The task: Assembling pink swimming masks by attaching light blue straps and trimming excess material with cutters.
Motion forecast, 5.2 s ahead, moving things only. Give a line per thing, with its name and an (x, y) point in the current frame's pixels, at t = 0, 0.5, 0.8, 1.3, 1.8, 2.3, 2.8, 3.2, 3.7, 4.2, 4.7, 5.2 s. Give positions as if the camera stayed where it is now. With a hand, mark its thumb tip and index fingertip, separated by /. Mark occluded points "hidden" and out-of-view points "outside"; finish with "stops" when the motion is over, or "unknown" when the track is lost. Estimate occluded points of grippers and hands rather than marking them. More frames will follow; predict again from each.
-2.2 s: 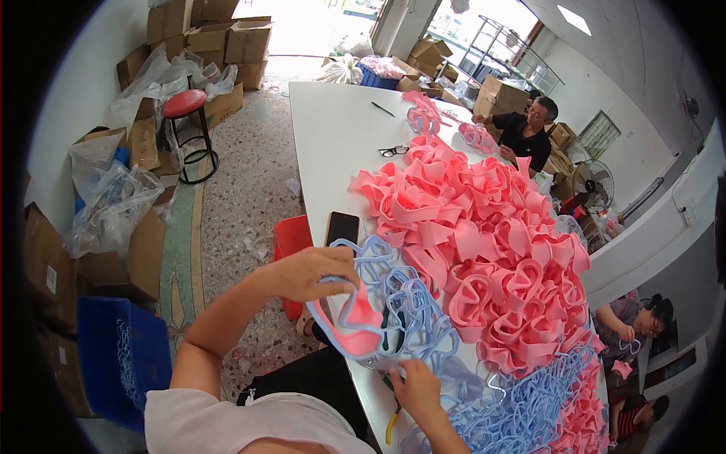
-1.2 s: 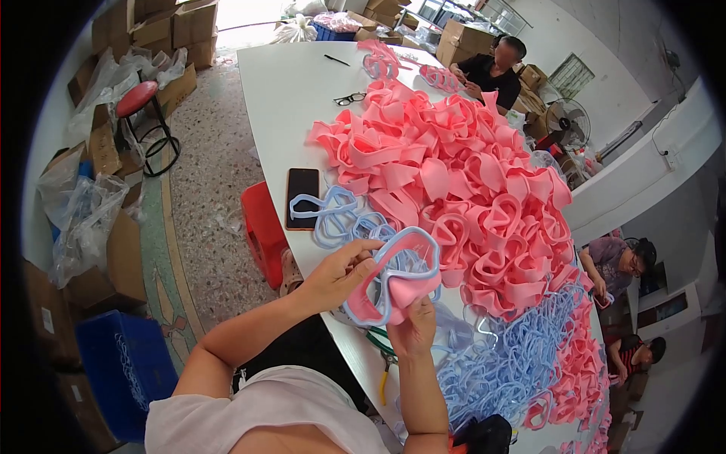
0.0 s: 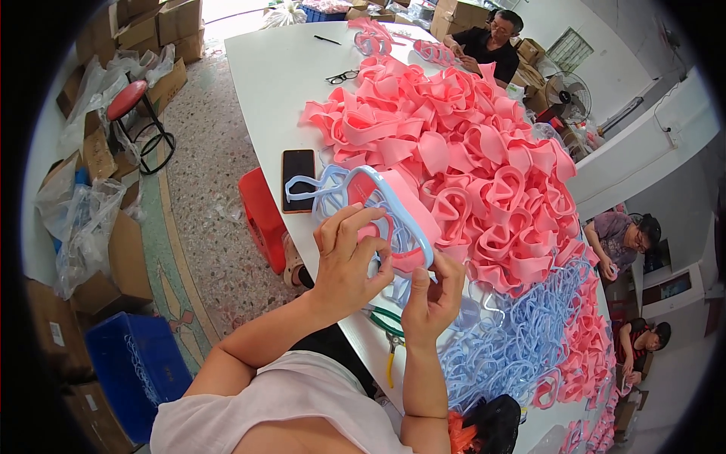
pink swimming mask with blue rim: (392, 221) (395, 220) (389, 220) (406, 219) (411, 247) (363, 219) (304, 217) (327, 227) (330, 231) (332, 233) (334, 234) (338, 237)
green-handled pliers: (383, 320) (383, 320) (383, 320) (383, 320) (383, 320) (365, 304) (376, 307) (382, 252) (393, 248) (403, 251) stops
left hand: (384, 259)/(382, 249) (383, 263)/(382, 258) (381, 254)/(382, 249) (376, 283)/(389, 268) (367, 253)/(377, 236) (323, 226)/(326, 207) (269, 224)/(271, 208) (292, 243)/(306, 228) (309, 253)/(317, 238) (310, 254)/(314, 240) (316, 258)/(318, 240) (319, 258)/(321, 241)
right hand: (418, 264)/(431, 247) (421, 265)/(434, 249) (414, 265)/(427, 248) (439, 264)/(450, 248) (442, 286)/(460, 274) (381, 328)/(389, 310) (407, 319)/(404, 301) (425, 258)/(423, 232) (426, 240)/(431, 236) (440, 240)/(446, 227) stops

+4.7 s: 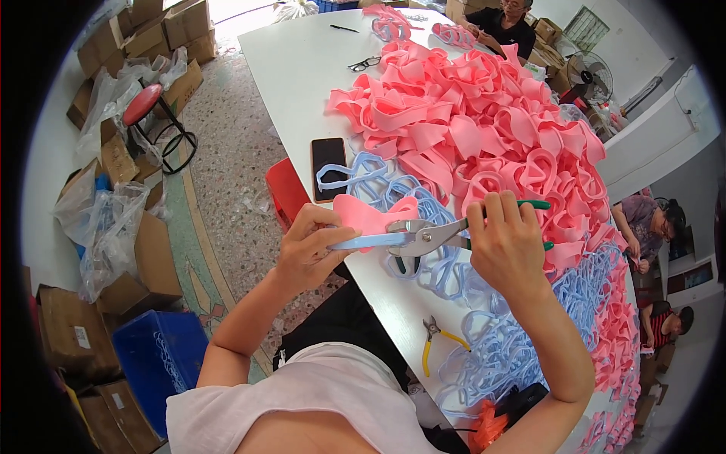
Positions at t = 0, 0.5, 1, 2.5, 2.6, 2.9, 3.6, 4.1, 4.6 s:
pink swimming mask with blue rim: (372, 224) (376, 226) (374, 223) (374, 222) (365, 210) (359, 207) (565, 281) (603, 357) (598, 354)
green-handled pliers: (446, 235) (444, 237) (458, 236) (447, 240) (453, 248) (418, 303) (430, 302) stops
left hand: (354, 249)/(356, 230) (357, 249)/(359, 231) (348, 247)/(349, 232) (344, 242)/(343, 230) (326, 223)/(321, 210) (306, 204)/(305, 191) (426, 255)/(428, 222) (385, 237)/(386, 210) (390, 251)/(394, 226)
right hand: (479, 222)/(484, 214) (477, 221)/(484, 216) (493, 219)/(497, 205) (480, 236)/(485, 230) (484, 250)/(489, 240) (425, 320)/(442, 308) (566, 304)/(564, 293) (608, 347)/(607, 346) (472, 244)/(469, 232)

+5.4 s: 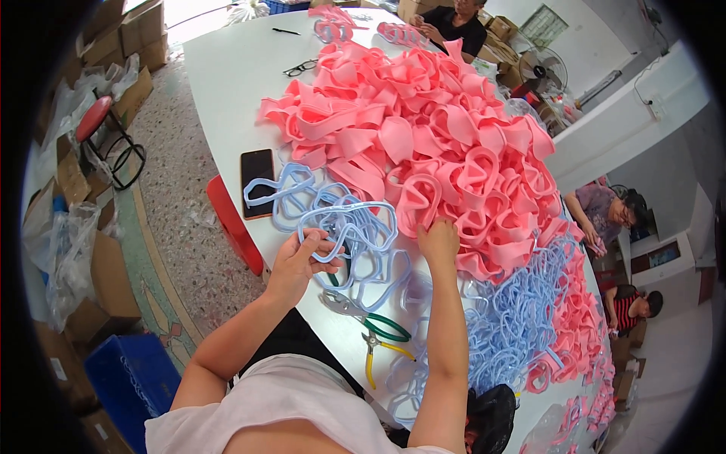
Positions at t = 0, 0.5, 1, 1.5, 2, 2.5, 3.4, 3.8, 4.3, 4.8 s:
light blue mask frame: (348, 229) (325, 237) (331, 255) (390, 266) (391, 262) (340, 252) (306, 257) (310, 253) (323, 265) (326, 276)
pink silicone mask skirt: (440, 216) (388, 206) (343, 255) (343, 252) (342, 247) (315, 250) (303, 254) (305, 258) (317, 269) (324, 279)
left hand: (311, 230)/(322, 234) (268, 223)/(294, 237) (278, 227)/(299, 237) (386, 202)/(395, 215) (370, 237)/(370, 216) (309, 232)/(331, 206) (270, 226)/(288, 207) (269, 226)/(287, 208) (285, 231)/(290, 225) (294, 246)/(302, 237)
right hand: (425, 221)/(437, 222) (399, 240)/(398, 226) (379, 271)/(382, 257) (382, 307)/(374, 298) (377, 308)/(362, 298) (342, 297)/(328, 293) (328, 274)/(340, 269) (337, 272)/(342, 264) (359, 271)/(369, 258) (366, 278)/(372, 269)

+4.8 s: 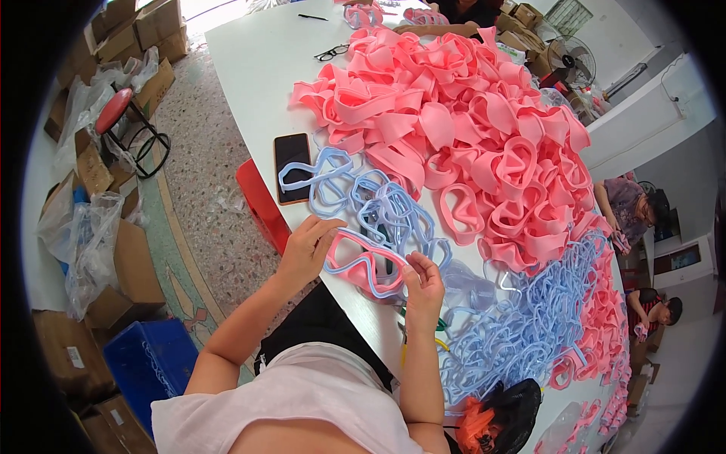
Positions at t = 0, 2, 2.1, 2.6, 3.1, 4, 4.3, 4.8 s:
light blue mask frame: (365, 262) (399, 271) (403, 271) (414, 276) (410, 276) (400, 267) (405, 272) (388, 280)
pink silicone mask skirt: (365, 266) (400, 276) (404, 277) (413, 282) (409, 282) (398, 273) (401, 278) (387, 284)
left hand: (335, 231)/(344, 222) (359, 235)/(367, 223) (363, 236)/(370, 225) (375, 243)/(383, 233) (371, 240)/(379, 228) (359, 242)/(369, 230) (383, 276)/(384, 229) (372, 300)/(372, 240)
right hand: (408, 265)/(414, 256) (383, 312)/(402, 260) (376, 311)/(404, 259) (379, 285)/(403, 260) (374, 304)/(393, 262) (440, 276)/(443, 265) (443, 273)/(445, 260) (473, 293)/(475, 273)

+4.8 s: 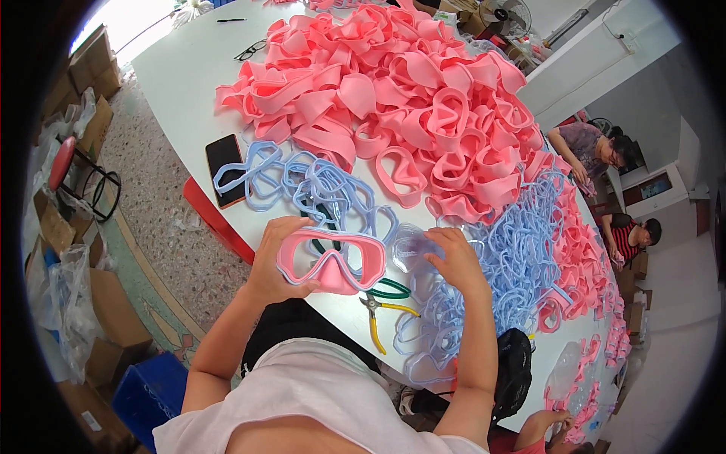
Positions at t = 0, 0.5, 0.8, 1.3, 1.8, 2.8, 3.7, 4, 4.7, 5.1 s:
light blue mask frame: (331, 258) (326, 255) (327, 259) (325, 255) (342, 252) (352, 265) (354, 291) (350, 250) (351, 248) (360, 246)
pink silicone mask skirt: (331, 262) (327, 260) (327, 264) (326, 260) (343, 256) (355, 266) (355, 300) (350, 256) (350, 255) (359, 251)
clear mask lens: (420, 246) (420, 246) (420, 245) (422, 246) (342, 249) (347, 255) (350, 276) (348, 244) (350, 243) (359, 241)
left hand: (322, 281)/(306, 221) (318, 279)/(299, 219) (320, 286)/(298, 224) (320, 284)/(293, 219) (346, 279)/(318, 223) (355, 289)/(326, 265) (343, 309)/(331, 293) (331, 276)/(326, 222) (323, 246)/(337, 233) (332, 244)/(333, 196)
right hand: (430, 254)/(428, 232) (429, 250)/(430, 237) (433, 248)/(430, 231) (439, 239)/(436, 223) (392, 247)/(380, 222) (375, 269)/(357, 248) (365, 288)/(360, 262) (368, 257)/(370, 239) (366, 247)/(370, 235) (374, 244)/(379, 230)

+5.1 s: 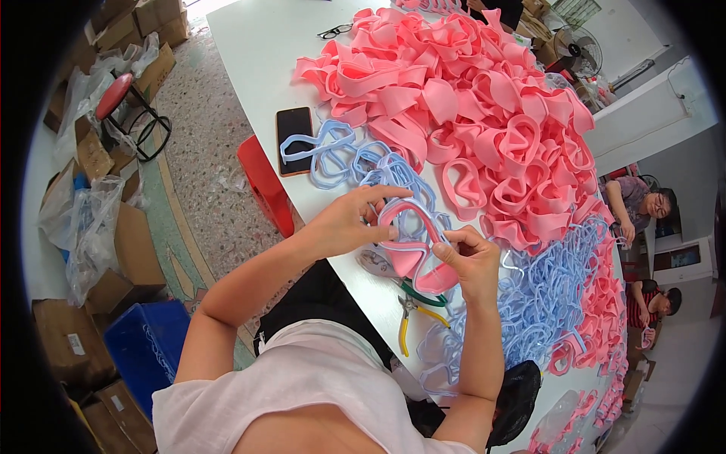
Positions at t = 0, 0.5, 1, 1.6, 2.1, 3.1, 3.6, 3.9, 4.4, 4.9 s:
light blue mask frame: (417, 246) (415, 233) (418, 229) (402, 236) (402, 248) (367, 222) (407, 257) (406, 263) (393, 279) (393, 288)
pink silicone mask skirt: (415, 251) (412, 239) (415, 234) (400, 243) (400, 257) (364, 229) (408, 262) (405, 267) (395, 282) (394, 277)
clear mask lens: (417, 241) (416, 228) (419, 225) (405, 233) (404, 240) (370, 217) (409, 252) (406, 258) (391, 277) (392, 294)
thin light blue retaining ring: hidden hidden hidden hidden hidden (530, 273) (406, 257) (405, 267) (389, 288) (393, 301)
left hand: (391, 237)/(402, 192) (384, 220)/(386, 186) (384, 226)/(387, 180) (372, 252)/(390, 223) (370, 264)/(391, 236) (349, 238)/(348, 205) (386, 275)/(381, 221) (385, 283)/(378, 248) (382, 294)/(368, 279) (377, 301)/(370, 305)
right hand: (432, 247)/(438, 235) (449, 256)/(457, 243) (453, 250)/(463, 243) (439, 289)/(451, 263) (433, 262)/(451, 231) (551, 277)/(552, 272) (465, 262)/(462, 256) (450, 261)/(457, 248) (428, 276)/(434, 263) (417, 304)/(418, 270)

